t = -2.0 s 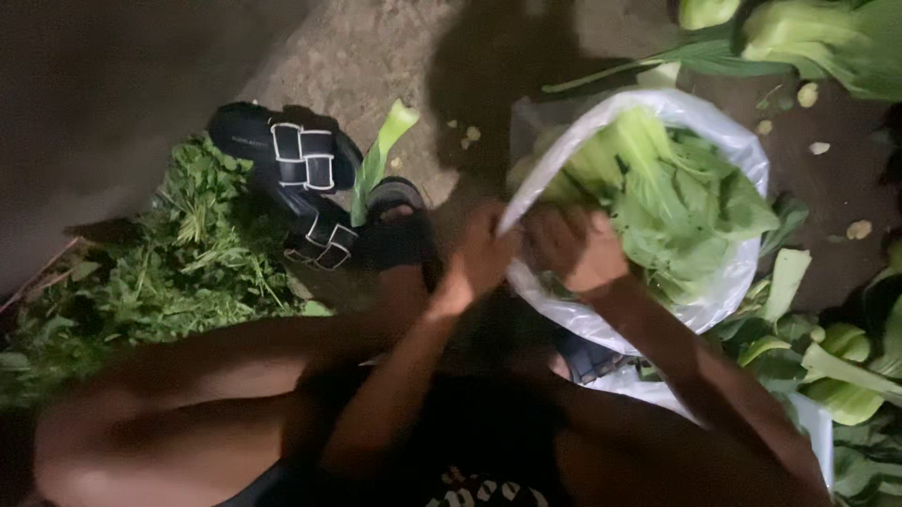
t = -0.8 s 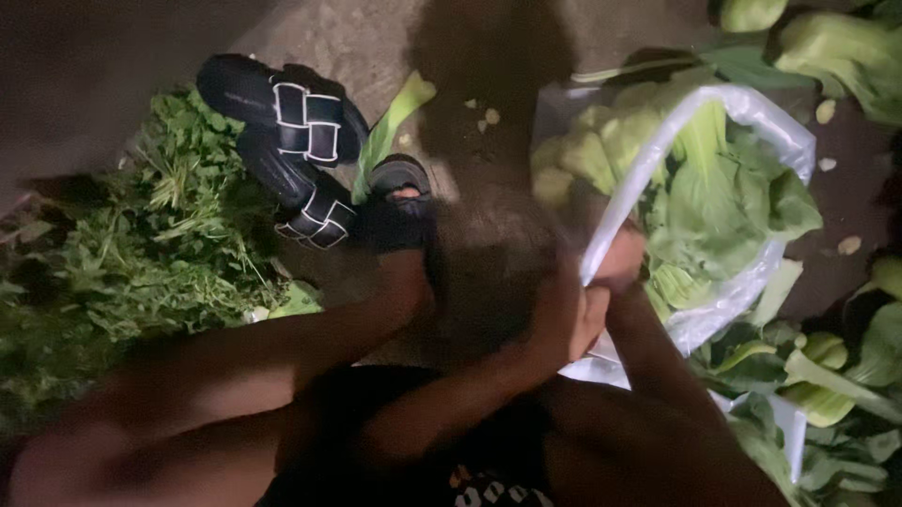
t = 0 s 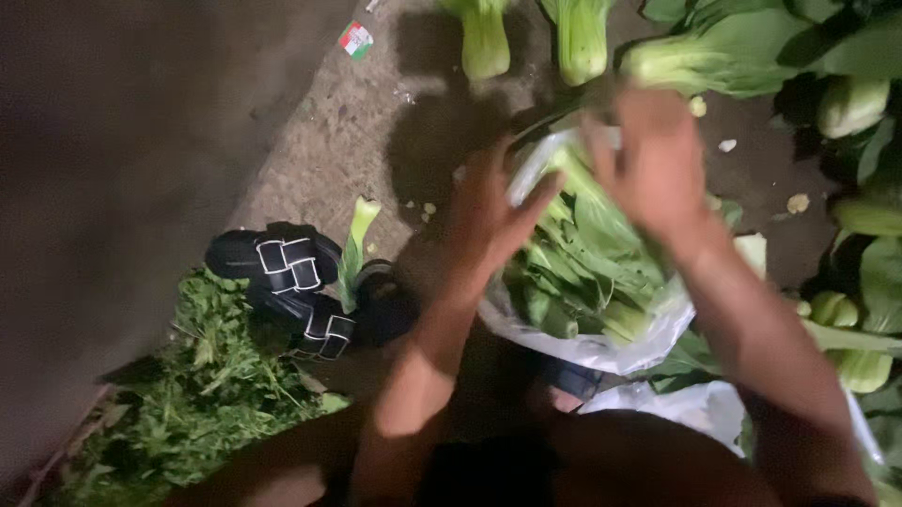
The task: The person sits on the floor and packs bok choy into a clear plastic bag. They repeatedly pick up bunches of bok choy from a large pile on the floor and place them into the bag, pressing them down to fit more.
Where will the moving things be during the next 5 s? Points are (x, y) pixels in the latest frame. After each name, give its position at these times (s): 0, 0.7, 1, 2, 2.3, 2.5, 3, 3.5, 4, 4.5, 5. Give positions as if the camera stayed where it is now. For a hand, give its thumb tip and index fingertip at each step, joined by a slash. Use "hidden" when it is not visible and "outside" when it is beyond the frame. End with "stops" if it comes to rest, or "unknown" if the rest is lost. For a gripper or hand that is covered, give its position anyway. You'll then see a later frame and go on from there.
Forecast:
clear plastic bag: (589, 251) (588, 257) (579, 269) stops
bunch of bok choy: hidden hidden hidden (392, 157) (466, 171) (446, 173) (368, 225) (379, 195) (375, 253) (402, 199) (536, 289)
small bok choy: hidden outside outside outside outside outside outside outside outside (527, 31) (529, 104)
bok choy leaf with long thin stalk: hidden hidden hidden hidden hidden (270, 143) (274, 180) stops
left hand: (548, 183)/(518, 149) (564, 164)/(568, 148) (521, 184)/(518, 164) (431, 163)/(370, 115) (482, 220)/(408, 118) (441, 233)/(383, 159) (399, 233)/(363, 203) (392, 230)/(359, 193) (368, 269)/(360, 230) (412, 224)/(385, 180) (557, 343)/(546, 276)
right hand: (578, 124)/(601, 101) (554, 214)/(548, 183) (591, 178)/(586, 146) (548, 94)/outside (457, 200)/(483, 88) (447, 206)/(469, 109) (408, 185)/(378, 131) (425, 171)/(425, 83) (430, 89)/(392, 50) (534, 152)/(537, 106) (611, 309)/(593, 262)

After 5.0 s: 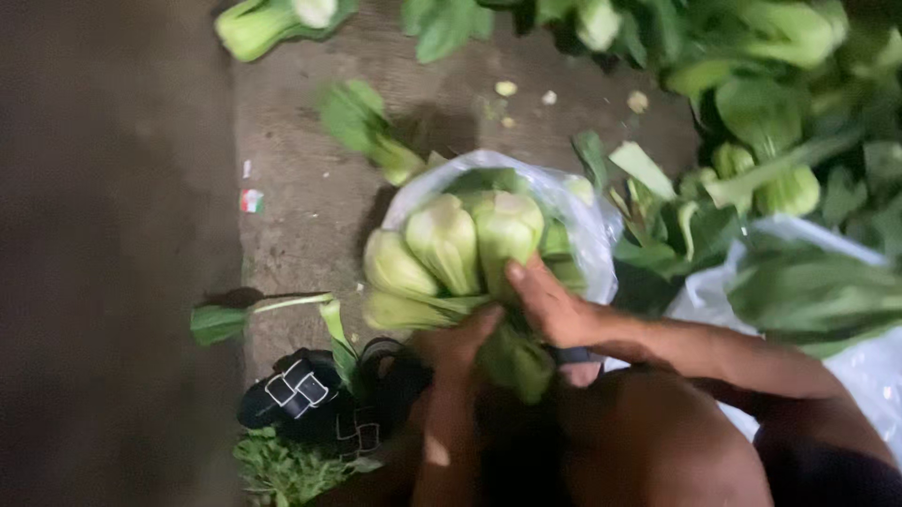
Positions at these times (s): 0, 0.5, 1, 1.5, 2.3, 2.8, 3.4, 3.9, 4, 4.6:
clear plastic bag: (507, 232) (507, 232) (520, 265) (523, 257) (539, 250) (551, 257) (567, 261) (577, 262) (576, 264) (536, 266)
bunch of bok choy: (458, 275) (541, 275) (517, 250) (595, 273) (619, 268) (609, 277) (634, 269) (643, 276) (640, 272) (598, 269)
left hand: (492, 306)/(464, 261) (537, 327)/(501, 267) (489, 308)/(464, 244) (544, 314)/(553, 261) (563, 231)/(578, 208) (593, 223)/(592, 216) (593, 255)/(594, 239) (599, 294)/(610, 253) (621, 312)/(623, 262) (571, 335)/(587, 321)
right hand: (523, 254)/(499, 226) (555, 273)/(582, 209) (599, 246)/(610, 228) (625, 215)/(624, 211) (599, 184)/(598, 170) (609, 217)/(610, 207) (637, 233)/(643, 224) (642, 240)/(649, 234) (636, 242)/(642, 233) (610, 350)/(603, 345)

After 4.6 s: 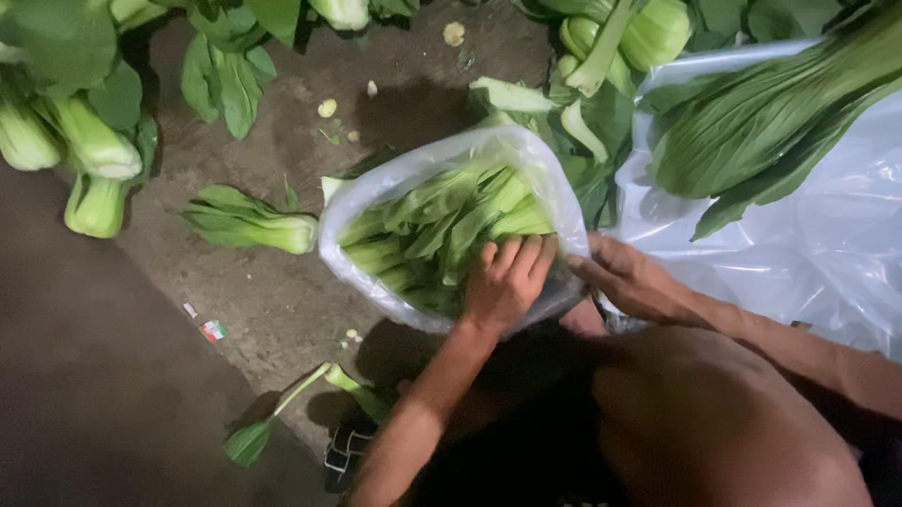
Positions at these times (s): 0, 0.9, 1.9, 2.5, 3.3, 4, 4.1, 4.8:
bunch of bok choy: (479, 214) (492, 223) (499, 197) stops
bunch of bok choy: hidden hidden (645, 13) (269, 247) (438, 293) (416, 281) (420, 275) (409, 255)
broad bok choy leaf: hidden hidden hidden hidden (287, 217) (302, 186) (297, 182) (256, 183)
bok choy leaf with pale stalk: (528, 101) (528, 101) (528, 101) (528, 101) (521, 65) (563, 70) (564, 66) outside
left hand: (536, 266)/(544, 244) (511, 210)/(471, 149) (345, 287)/(296, 293) (244, 352)/(100, 265) (433, 313)/(447, 274) (421, 297)/(398, 256) (427, 294)/(403, 255) (420, 262)/(376, 230)
right hand: (569, 267)/(566, 262) (496, 152)/(494, 161) (636, 69)/outside (582, 12)/outside (541, 106)/(526, 35) (646, 121)/(573, 41) (637, 94)/(572, 26) (621, 70)/outside

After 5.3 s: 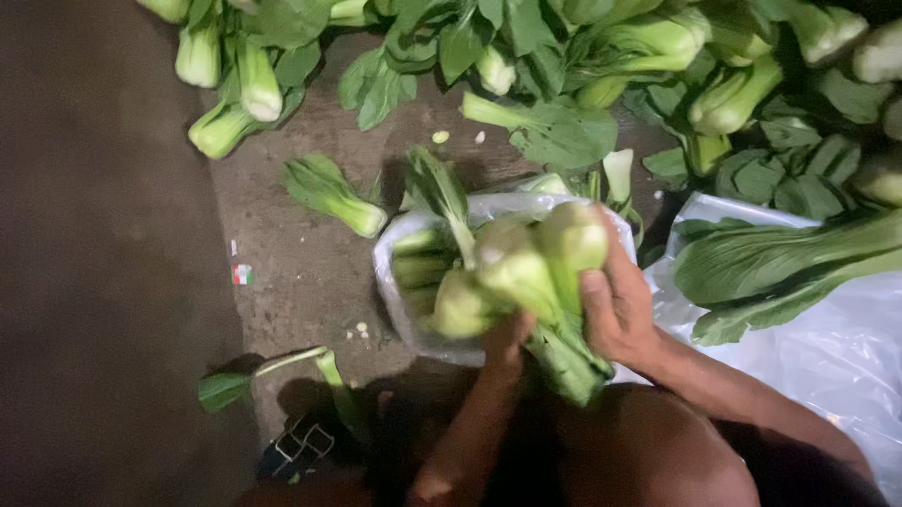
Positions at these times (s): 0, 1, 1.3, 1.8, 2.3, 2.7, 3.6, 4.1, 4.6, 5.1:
clear plastic bag: (500, 275) (500, 275) (500, 275) (500, 275) (500, 275) (500, 275) (467, 245) (480, 239) (442, 239) (483, 232)
bunch of bok choy: (528, 289) (401, 313) (478, 294) (380, 333) (361, 328) (452, 289) (516, 216) (395, 275) (401, 273) (392, 281)
broad bok choy leaf: (444, 197) (423, 189) (423, 189) (423, 189) (396, 178) hidden hidden hidden hidden hidden
left hand: (554, 318)/(535, 278) (431, 328)/(427, 291) (526, 308)/(526, 271) (408, 336)/(406, 295) (388, 338)/(385, 299) (496, 304)/(488, 272) (424, 271)/(375, 250) (393, 231)/(389, 227) (382, 192)/(374, 181) (410, 232)/(400, 217)

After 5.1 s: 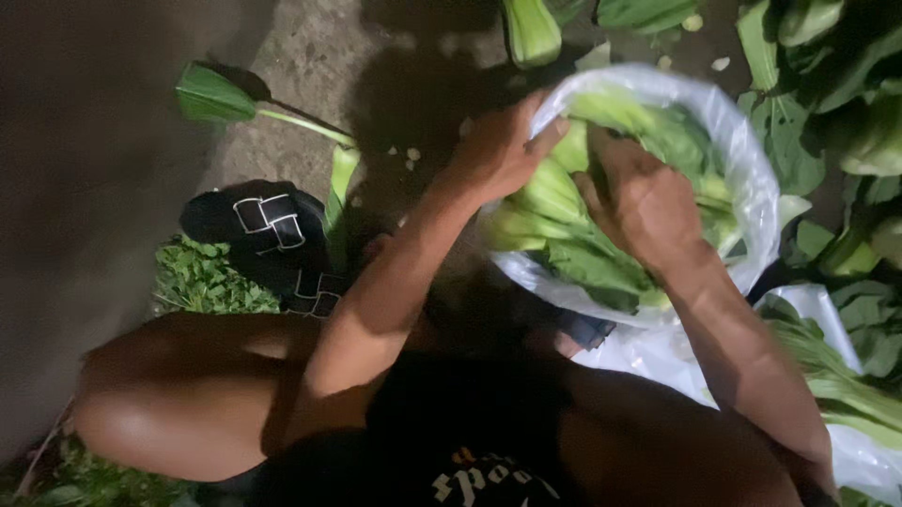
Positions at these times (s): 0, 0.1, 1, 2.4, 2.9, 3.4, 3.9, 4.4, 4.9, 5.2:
clear plastic bag: (631, 197) (630, 193) (625, 202) (633, 242) (631, 229) stops
bunch of bok choy: (585, 204) (583, 196) (610, 184) (671, 245) stops
bunch of bok choy: hidden hidden hidden hidden (865, 204) (594, 241) (734, 230) (825, 288) (504, 253) (390, 233)
small bok choy: (531, 25) (531, 25) (531, 25) (531, 25) (531, 25) (531, 25) (531, 25) (531, 25) (531, 25) outside
left hand: (558, 130)/(549, 100) (565, 108)/(559, 83) (507, 216)/(495, 204) (478, 156)/(476, 145) (675, 234)/(720, 185) (586, 246)/(620, 186) (751, 278)/(765, 211) (816, 327)/(876, 242) (486, 252)/(499, 191) (354, 219)/(364, 178)
right hand: (579, 178)/(591, 125) (581, 163)/(578, 116) (525, 259)/(510, 227) (761, 265)/(767, 264) (808, 216)/outside outside outside outside (635, 67)/(616, 32) (506, 36)/outside

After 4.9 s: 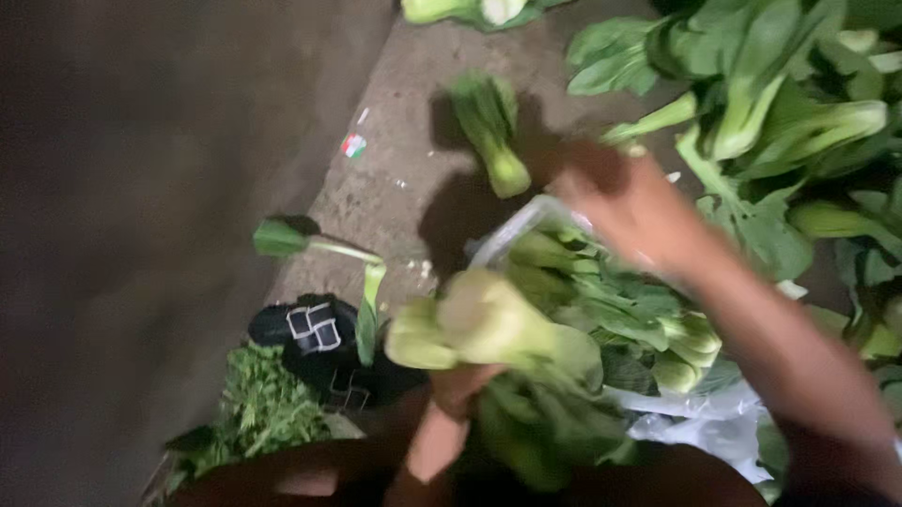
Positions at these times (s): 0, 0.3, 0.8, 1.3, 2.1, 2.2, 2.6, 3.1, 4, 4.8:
bunch of bok choy: (493, 352) (406, 337) (575, 300) (522, 330) (548, 322) (619, 357) (571, 377) (618, 344) (656, 378) (653, 384)
small bok choy: (490, 134) (476, 116) hidden hidden hidden hidden hidden hidden hidden hidden
left hand: (474, 352)/(488, 297) (373, 326)/(386, 291) (531, 326)/(535, 279) (520, 368)/(537, 317) (558, 346)/(570, 301) (591, 369)/(606, 323) (599, 447)/(613, 374) (594, 408)/(616, 337) (667, 331)/(703, 303) (677, 381)/(685, 337)
right hand: (565, 199)/(560, 170) (490, 174)/(514, 120) (682, 294)/(708, 210) (697, 290)/(696, 234) (831, 349)/outside (762, 376)/(811, 337) (674, 383)/(688, 328) (768, 361)/(750, 371) (770, 339)/(772, 344) (773, 367)/(773, 364)

